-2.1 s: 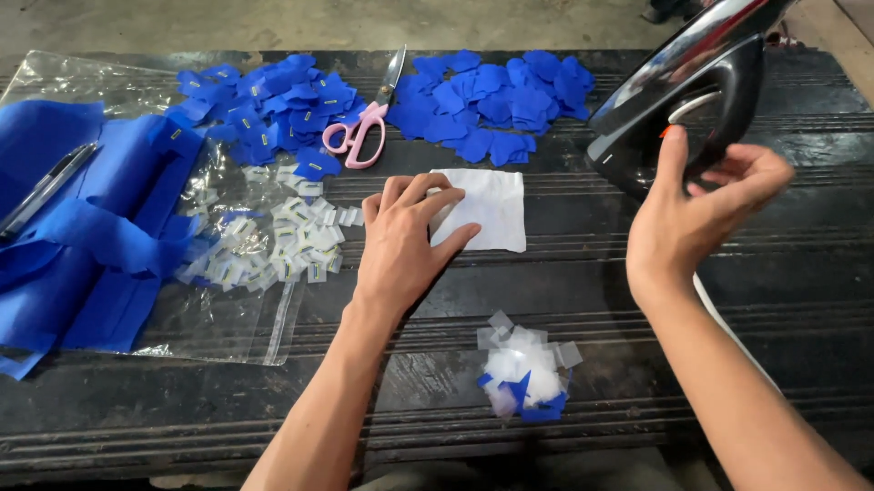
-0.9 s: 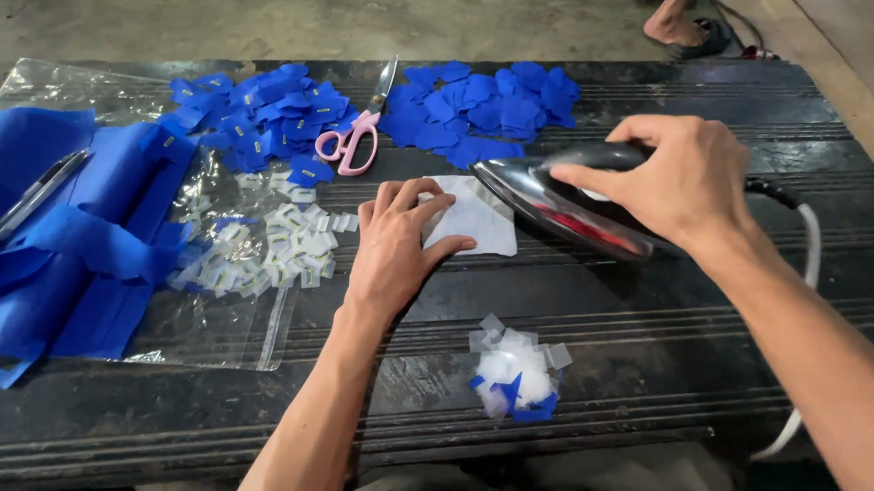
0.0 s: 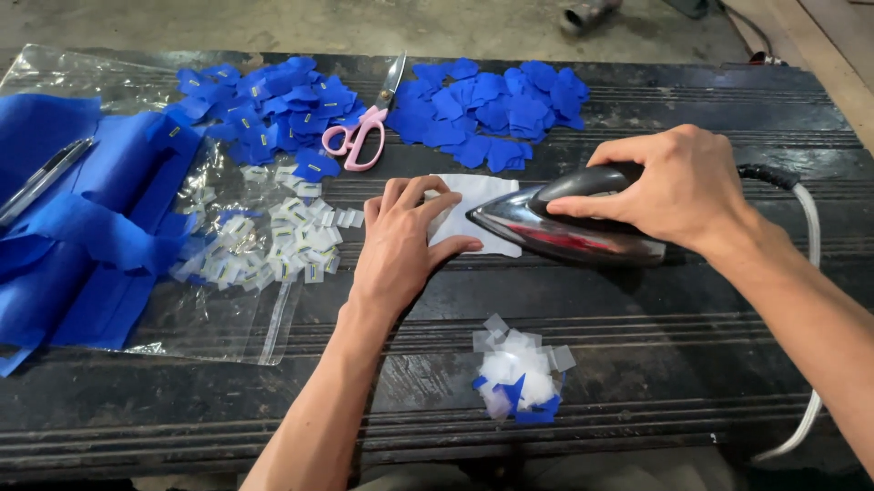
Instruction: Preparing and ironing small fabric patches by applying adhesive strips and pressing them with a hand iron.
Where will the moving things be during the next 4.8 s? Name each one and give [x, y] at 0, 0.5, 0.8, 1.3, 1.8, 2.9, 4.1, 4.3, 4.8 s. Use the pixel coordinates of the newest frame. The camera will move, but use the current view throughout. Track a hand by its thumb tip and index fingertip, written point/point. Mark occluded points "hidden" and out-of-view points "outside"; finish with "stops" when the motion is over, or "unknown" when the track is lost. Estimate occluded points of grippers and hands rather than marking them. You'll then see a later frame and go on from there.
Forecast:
black and chrome clothes iron: [580, 218] [583, 220] [584, 221] [580, 223] [582, 224] [674, 94] [673, 111] stops
left hand: [480, 244]/[460, 201] [479, 246]/[460, 202] [480, 245]/[460, 202] [481, 244]/[461, 202] [482, 245]/[461, 203] [480, 244]/[460, 205] [470, 234]/[466, 234] [496, 253]/[470, 224] [467, 229]/[462, 233]
right hand: [556, 206]/[600, 182] [561, 207]/[600, 176] [563, 210]/[599, 173] [562, 215]/[595, 174] [558, 208]/[597, 184] [713, 80]/[710, 110] [523, 215]/[532, 204] [511, 218]/[527, 212] [503, 220]/[513, 207]

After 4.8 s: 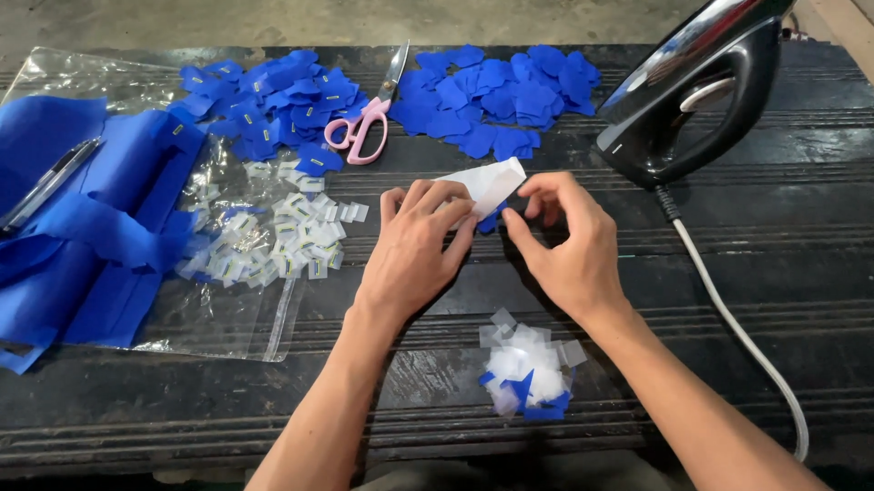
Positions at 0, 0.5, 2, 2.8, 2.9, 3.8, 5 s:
white square pressing cloth: [481, 185] [469, 175] [399, 163] stops
clear label backing film: hidden [490, 209] [485, 215] [484, 216] [483, 216] [484, 215] [504, 245]
left hand: [473, 222]/[468, 226] [467, 206]/[470, 208] [483, 229]/[475, 203] [470, 232]/[474, 205] [471, 231]/[473, 206] [472, 233]/[473, 205] [469, 230]/[471, 216]
right hand: [509, 212]/[520, 198] [505, 218]/[500, 215] [500, 210]/[497, 203] [491, 220]/[490, 201] [490, 221]/[489, 203] [491, 222]/[490, 202] [509, 252]/[507, 245]

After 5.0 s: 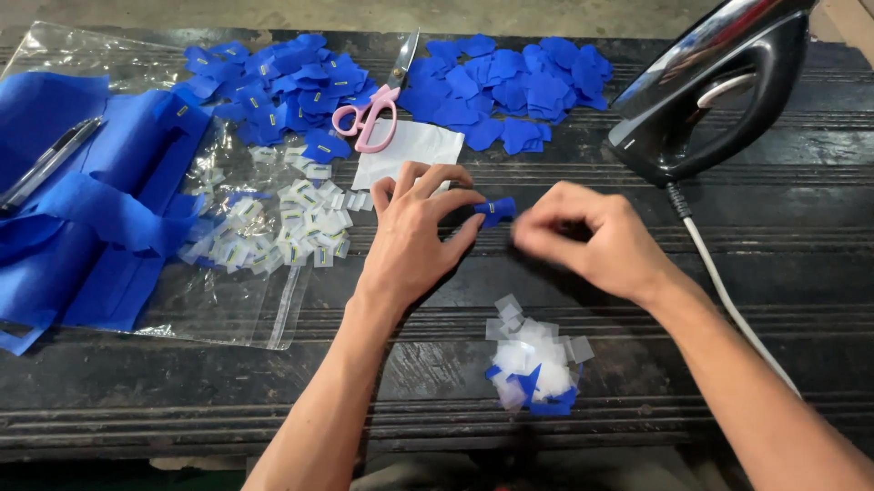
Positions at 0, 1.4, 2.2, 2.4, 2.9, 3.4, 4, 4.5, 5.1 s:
small blue fabric patch: [493, 210] [479, 196] [483, 194] [482, 192] [378, 108] hidden hidden hidden hidden
small blue fabric patch: hidden hidden hidden hidden [483, 127] [483, 127] [483, 127] [483, 129] [486, 154]
left hand: [477, 221]/[479, 207] [465, 205]/[453, 143] [473, 207]/[466, 151] [471, 206]/[464, 188] [360, 112]/[366, 111] [253, 98]/[249, 99] [415, 151]/[422, 126] [494, 201]/[488, 156] [495, 205]/[487, 170]
right hand: [517, 245]/[516, 238] [487, 192]/[495, 164] [491, 194]/[493, 165] [497, 190]/[491, 165] [505, 184]/[492, 168] [504, 184]/[490, 170] [507, 182]/[491, 173] [507, 175]/[503, 153] [515, 170]/[506, 140]

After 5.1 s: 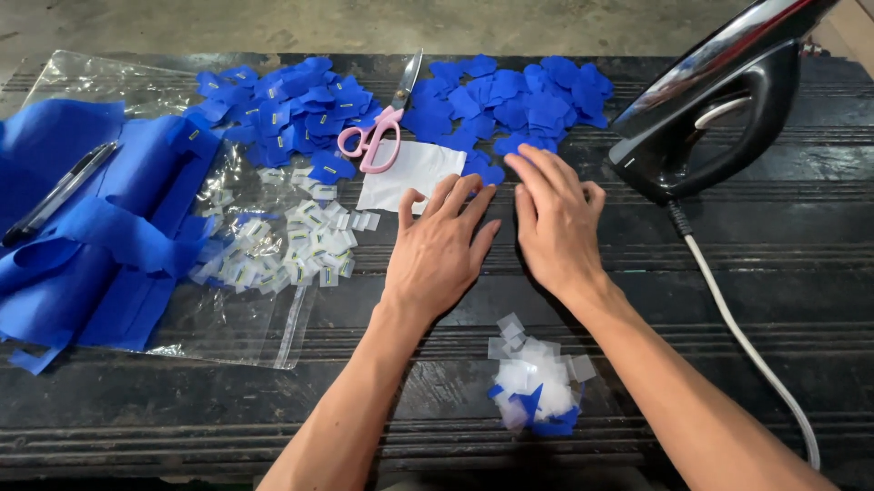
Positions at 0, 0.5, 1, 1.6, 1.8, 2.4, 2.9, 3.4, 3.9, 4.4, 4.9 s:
white square pressing cloth: [411, 176] [411, 176] [411, 176] [411, 176] [411, 176] [395, 166] [416, 161] stops
small blue fabric patch: [489, 176] [491, 200] [491, 216] [486, 221] [480, 222] [478, 221] [480, 221] [481, 221] [479, 224] [479, 225] [493, 224]
small translucent adhesive label: [369, 221] [369, 221] [369, 221] [369, 221] [369, 221] hidden hidden hidden [367, 221] [473, 211] [486, 209]
left hand: [498, 224]/[490, 190] [499, 218]/[492, 219] [492, 224]/[491, 235] [476, 225]/[474, 224] [473, 219]/[472, 220] [423, 205]/[414, 185] [467, 213]/[437, 183] [393, 209]/[385, 185] [378, 223]/[369, 217] [477, 206]/[470, 206] [482, 219]/[459, 160]
right hand: [518, 189]/[509, 160] [496, 186]/[481, 170] [507, 166]/[495, 150] [498, 216]/[496, 205] [497, 225]/[494, 214] [497, 225]/[497, 215] [500, 226]/[496, 214] [498, 225]/[498, 214] [497, 229]/[496, 218] [495, 231]/[494, 220] [506, 222]/[498, 195]

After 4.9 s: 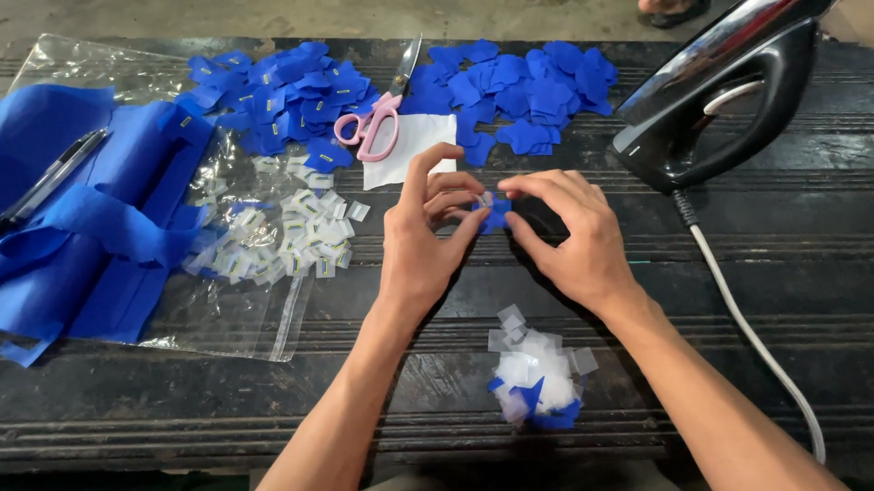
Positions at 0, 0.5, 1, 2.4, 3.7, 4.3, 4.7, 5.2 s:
left hand: [482, 211]/[458, 148] [481, 221]/[457, 134] [480, 210]/[446, 130] [470, 220]/[476, 204] [476, 224]/[475, 210] stops
right hand: [506, 213]/[499, 186] [496, 215]/[498, 207] [498, 214]/[500, 210] [500, 214]/[495, 203] stops

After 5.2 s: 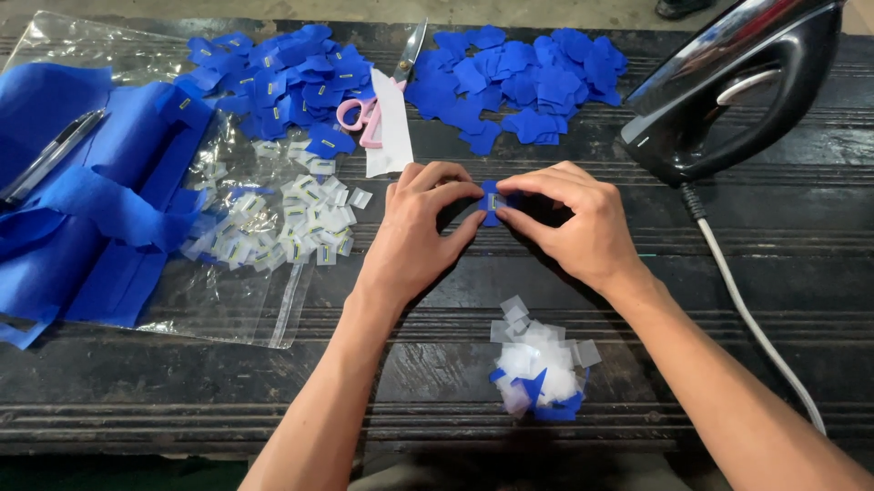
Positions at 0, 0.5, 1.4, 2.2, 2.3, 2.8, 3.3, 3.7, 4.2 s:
black and chrome clothes iron: [727, 85] [727, 85] [727, 85] [727, 85] [727, 85] [727, 85] [727, 85] [727, 85] [747, 74]
white square pressing cloth: [389, 130] [389, 130] [467, 135] [502, 198] [501, 201] [496, 204] [503, 205] stops
left hand: [480, 217]/[482, 200] [479, 217]/[481, 200] [472, 192]/[472, 172] [459, 201]/[456, 189] [459, 201]/[455, 190] [455, 197]/[455, 184] [507, 224]/[481, 181] stops
right hand: [500, 207]/[499, 188] [505, 209]/[508, 181] [551, 173]/[544, 127] [545, 172]/[528, 177] [537, 184]/[538, 182] [532, 213]/[537, 185] [534, 211]/[535, 189] [551, 190]/[552, 164] [764, 112]/[812, 113]

